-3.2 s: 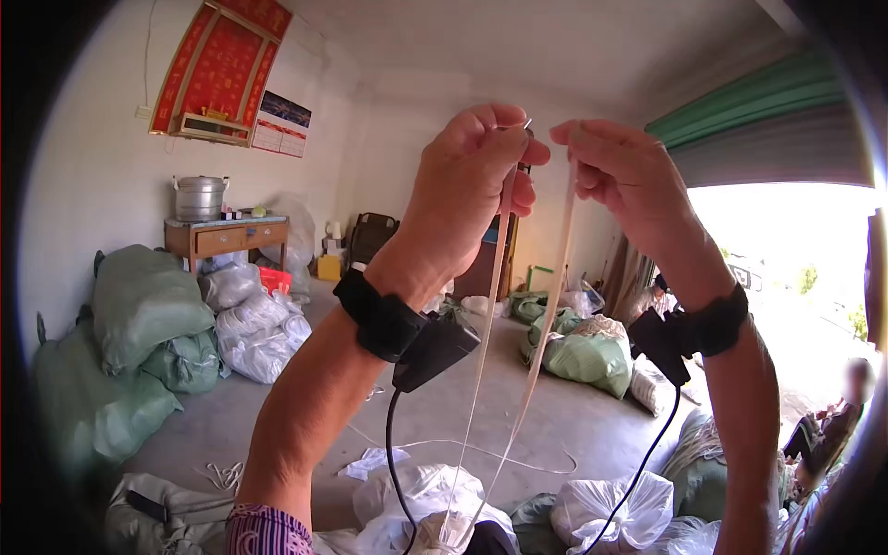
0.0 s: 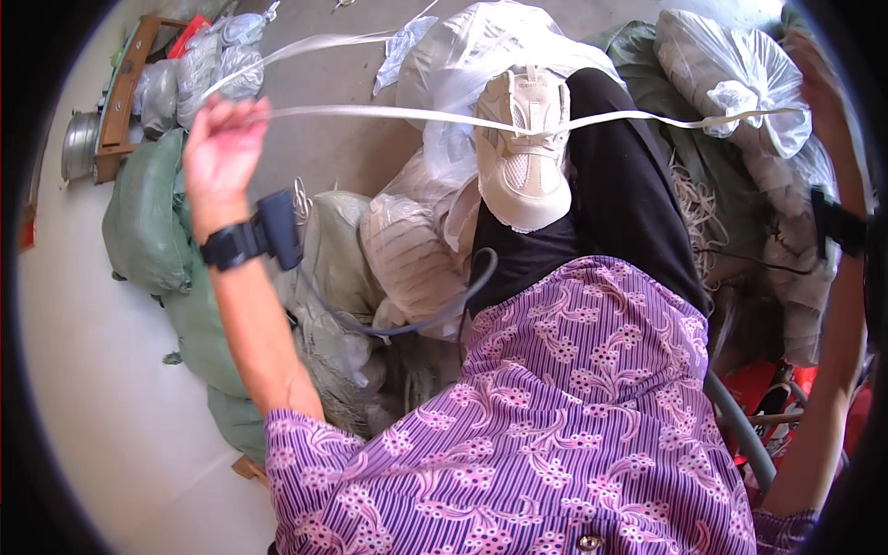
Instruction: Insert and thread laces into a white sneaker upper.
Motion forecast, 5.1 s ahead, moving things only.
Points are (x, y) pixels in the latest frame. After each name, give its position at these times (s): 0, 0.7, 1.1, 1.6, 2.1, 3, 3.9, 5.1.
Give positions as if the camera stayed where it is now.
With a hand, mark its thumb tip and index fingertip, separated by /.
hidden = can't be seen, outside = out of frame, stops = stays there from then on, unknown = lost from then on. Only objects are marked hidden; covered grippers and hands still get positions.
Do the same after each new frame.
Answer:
flat white shoelace: (524, 130) (514, 143) (519, 140) (530, 143) (529, 145) (539, 143) (534, 144) (519, 136)
left hand: (201, 102)/(216, 91) (193, 254)/(200, 248) (369, 142)/(386, 142) (501, 126)/(503, 136) (497, 134)/(496, 148) (510, 123)/(506, 139) (512, 134)/(519, 143) (351, 96)/(367, 75)

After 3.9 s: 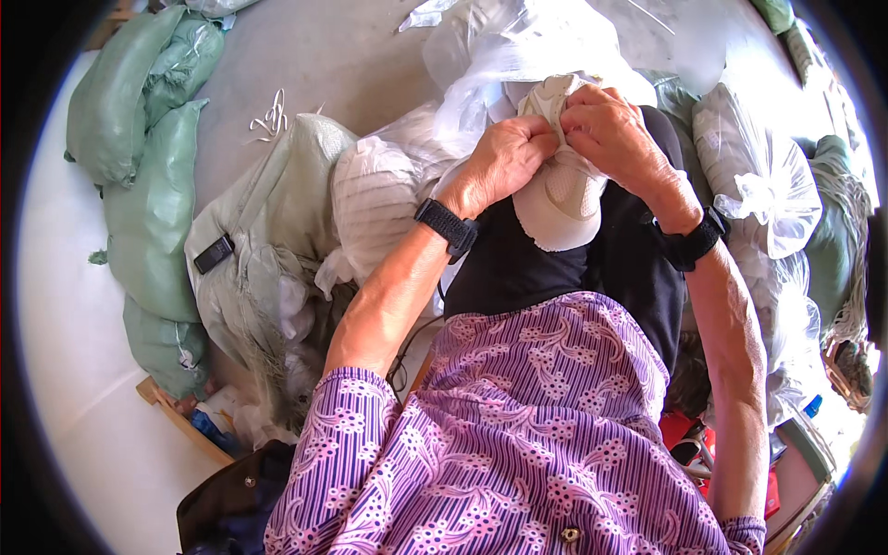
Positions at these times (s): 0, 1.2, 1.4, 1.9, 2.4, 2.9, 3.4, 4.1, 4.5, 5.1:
flat white shoelace: (569, 155) (558, 142) (572, 147) (557, 143) (569, 155) (568, 149) (582, 150) (591, 165) (591, 160) (586, 157)
left hand: (554, 138)/(552, 147) (407, 25)/(437, 11) (468, 40)/(488, 36) (444, 45)/(470, 40) (534, 104)/(541, 106) (555, 131)/(549, 127) (580, 129)/(576, 127) (600, 152)/(591, 165) (586, 158)/(581, 168) (587, 143)/(582, 141)
right hand: (577, 132)/(568, 130) (711, 146)/(715, 145) (729, 176)/(733, 172) (598, 132)/(603, 125) (742, 172)/(746, 175) (597, 172)/(601, 158) (615, 147)/(617, 147) (604, 177)/(605, 177) (593, 174)/(604, 154) (597, 175)/(603, 158)

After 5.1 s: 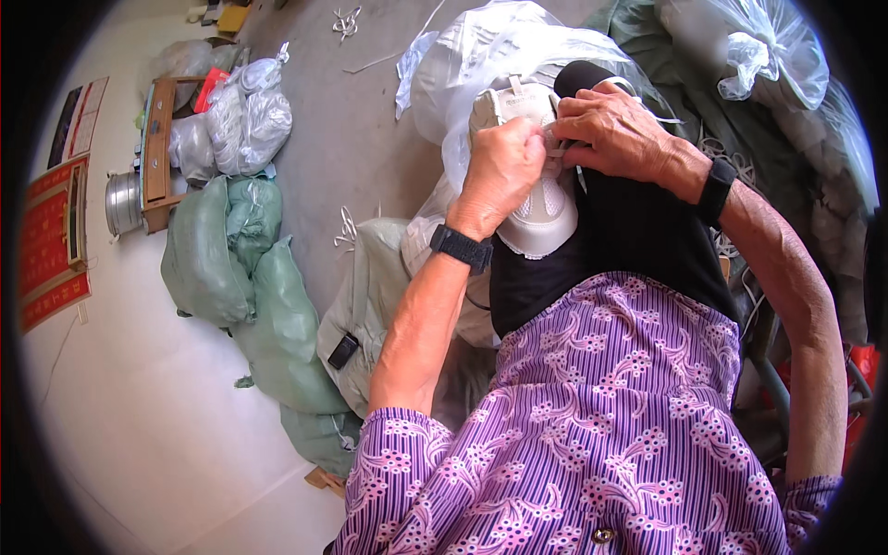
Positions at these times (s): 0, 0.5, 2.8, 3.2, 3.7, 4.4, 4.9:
flat white shoelace: (552, 147) (555, 151) (538, 147) (543, 151) (556, 137) (533, 154) (538, 158)
left hand: (542, 136)/(542, 136) (538, 144)/(537, 144) (540, 85)/(539, 96) (559, 94)/(559, 103) (556, 116)/(554, 124) (286, 188)/(295, 179) (223, 293)/(226, 281)
right hand: (573, 156)/(567, 137) (540, 109)/(539, 104) (569, 108)/(572, 105) (572, 115)/(571, 105) (661, 93)/(655, 104) unknown

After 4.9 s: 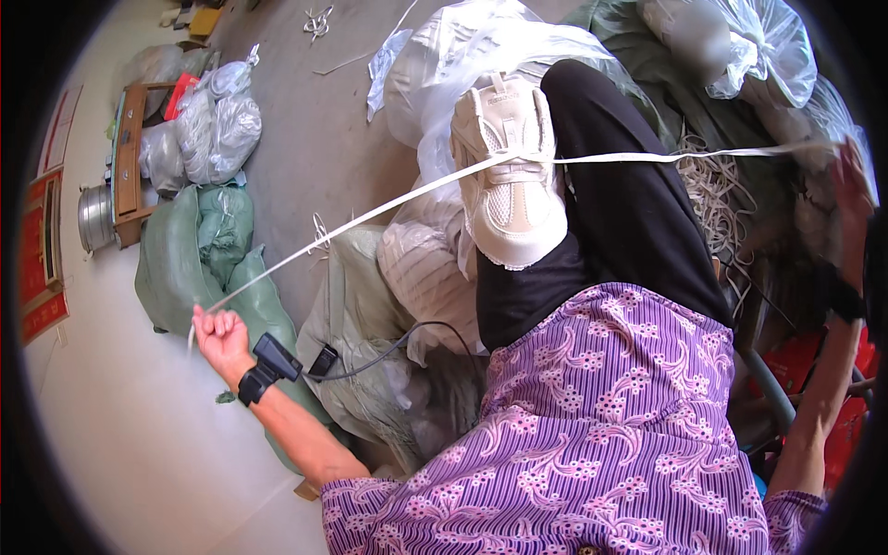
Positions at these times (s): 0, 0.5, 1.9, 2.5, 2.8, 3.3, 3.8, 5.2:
flat white shoelace: (516, 161) (513, 161) (503, 164) (509, 162) (510, 160) (508, 165) (511, 166) (499, 148)
left hand: (198, 310)/(200, 298) (206, 363)/(210, 360) (456, 145)/(465, 160) (472, 141)/(470, 149) (472, 145)/(472, 166) (470, 146)/(478, 171) (475, 150)/(487, 165) (294, 147)/(311, 116)

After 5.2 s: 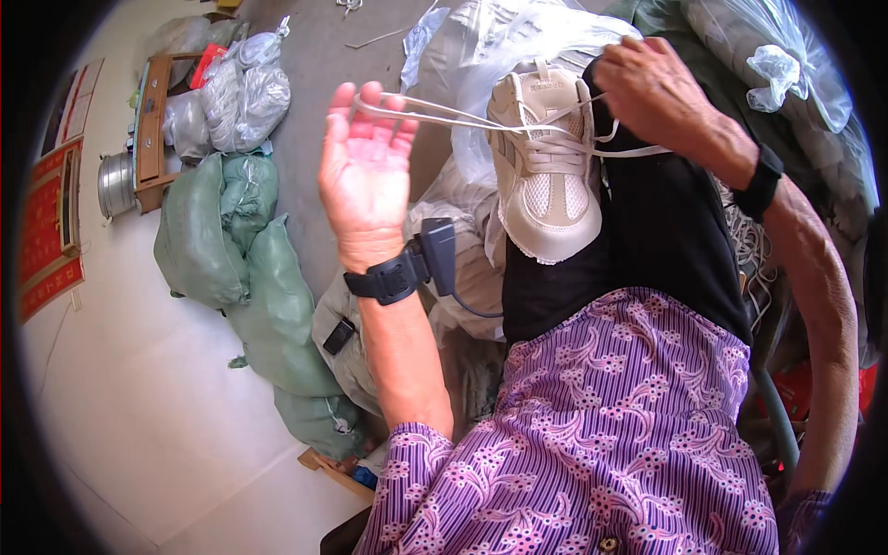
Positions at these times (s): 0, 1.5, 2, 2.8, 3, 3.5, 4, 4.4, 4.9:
flat white shoelace: (547, 139) (566, 143) (566, 142) (564, 146) (562, 148) (569, 143) (588, 143) stops
left hand: (333, 118)/(353, 87) (528, 132)/(536, 114) (528, 134)/(537, 126) (532, 135)/(528, 127) (526, 140)/(523, 134) (524, 147)/(529, 135) (575, 125)/(578, 120) (582, 136)/(595, 145) (576, 129)/(578, 134)
right hand: (622, 85)/(620, 80) (636, 77)/(639, 71) (627, 83)/(636, 81) (618, 93)/(625, 89) (626, 83)/(631, 82) (638, 67)/(642, 68) (621, 131)/(621, 119) (614, 140)/(618, 142) (608, 137)/(606, 133)

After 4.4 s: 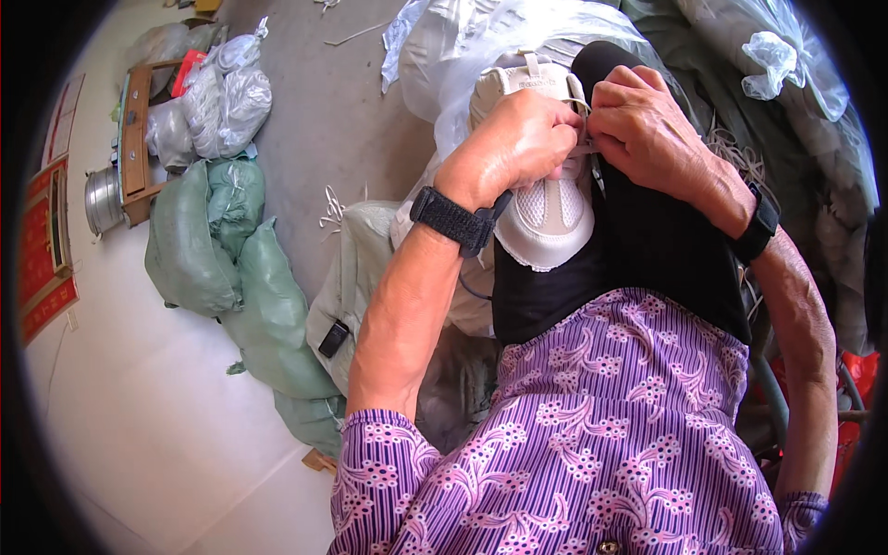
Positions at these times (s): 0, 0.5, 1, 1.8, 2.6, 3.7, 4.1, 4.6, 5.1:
white sneaker upper: (540, 164) (534, 164) (536, 164) (530, 166) (546, 183) (540, 160) (533, 164) stops
flat white shoelace: (581, 142) (577, 136) (576, 133) (576, 144) (634, 94) (750, 88) (617, 105) (546, 129) (594, 116)
left hand: (569, 132)/(583, 140) (562, 125)/(564, 129) (557, 121)/(558, 119) (557, 148)/(556, 137) (536, 138)/(538, 143) (558, 138)/(556, 135) (513, 120)/(517, 137) (518, 66)/(518, 76) (600, 117)/(586, 122)
right hand: (603, 135)/(608, 137) (597, 132)/(594, 128) (599, 131)/(597, 122) (547, 82)/(549, 72) (541, 80)/(541, 97) unknown

